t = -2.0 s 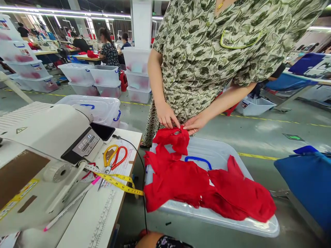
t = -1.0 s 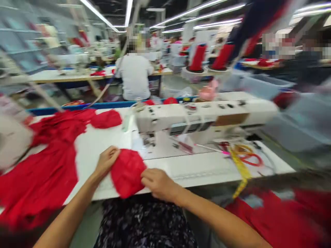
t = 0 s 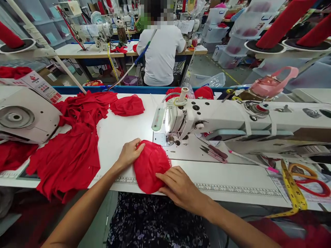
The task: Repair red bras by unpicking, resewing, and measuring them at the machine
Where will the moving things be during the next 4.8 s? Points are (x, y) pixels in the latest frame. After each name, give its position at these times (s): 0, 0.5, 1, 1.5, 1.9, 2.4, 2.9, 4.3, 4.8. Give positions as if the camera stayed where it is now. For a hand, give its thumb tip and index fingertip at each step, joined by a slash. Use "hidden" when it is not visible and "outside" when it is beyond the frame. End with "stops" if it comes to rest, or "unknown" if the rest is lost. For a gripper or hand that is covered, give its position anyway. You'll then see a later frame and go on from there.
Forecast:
red bra cup piece: (152, 166) (144, 157) (139, 156) (138, 158) (137, 161) (117, 145) (119, 142) (114, 152) (151, 173)
red bra cup piece: hidden hidden hidden hidden hidden (126, 106) (131, 105) (120, 187) (139, 191)
left hand: (143, 143)/(140, 148) (154, 163)/(162, 160) (155, 162)/(155, 152) (153, 148)/(156, 144) (154, 148)/(152, 151) (125, 127)/(125, 126) (130, 103)/(131, 104) (133, 172)/(135, 163) unknown
right hand: (162, 186)/(157, 177) (170, 174)/(163, 178) (177, 169)/(162, 164) (177, 165)/(163, 159) (175, 165)/(164, 159) (176, 164)/(166, 160) (177, 164)/(166, 160) (123, 161)/(123, 159) unknown

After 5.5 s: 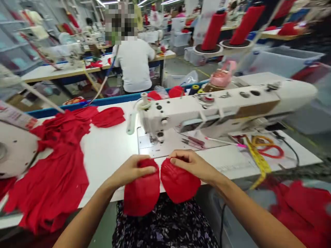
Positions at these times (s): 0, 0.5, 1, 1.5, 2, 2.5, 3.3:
red bra cup piece: (142, 189) (134, 187) stops
left hand: (155, 172)/(149, 175) (154, 160)/(154, 165) (155, 163)/(154, 166) stops
right hand: (171, 160)/(170, 166) (159, 160)/(159, 163) stops

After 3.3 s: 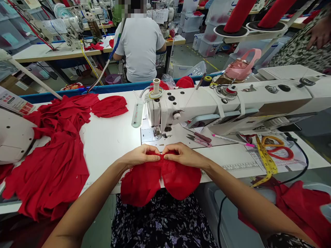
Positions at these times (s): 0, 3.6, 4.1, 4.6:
red bra: (297, 205) outside hidden hidden
left hand: (163, 157)/(159, 160) outside unknown
right hand: (164, 156)/(163, 159) outside unknown

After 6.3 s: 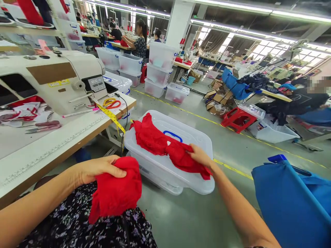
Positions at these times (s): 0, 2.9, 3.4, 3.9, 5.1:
red bra: (118, 187) (162, 182) (161, 187) (177, 149) (177, 148)
red bra: (170, 147) (168, 192) (165, 190) (183, 154) (178, 149)
right hand: (182, 151)/(184, 150) (200, 194)/(190, 185) (196, 199)/(180, 187) (229, 174)/(209, 165) (143, 137)/(145, 128)

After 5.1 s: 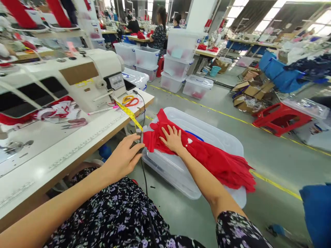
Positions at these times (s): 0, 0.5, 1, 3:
red bra: (199, 152) (163, 140) (106, 121) hidden
left hand: (140, 153)/(146, 146) (65, 185)/(70, 173) outside outside

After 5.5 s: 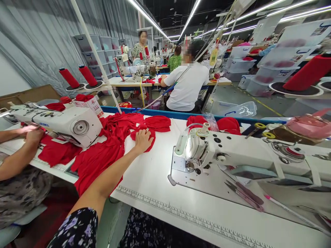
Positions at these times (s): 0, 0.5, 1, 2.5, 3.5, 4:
red bra cup piece: (145, 140) (143, 141) (141, 133) (162, 185) (151, 177) (154, 177)
left hand: (152, 138)/(150, 136) (150, 134)/(147, 134) (144, 124)/(146, 126) (163, 157)/(160, 163) (169, 158)/(164, 159) (167, 156)/(166, 154)

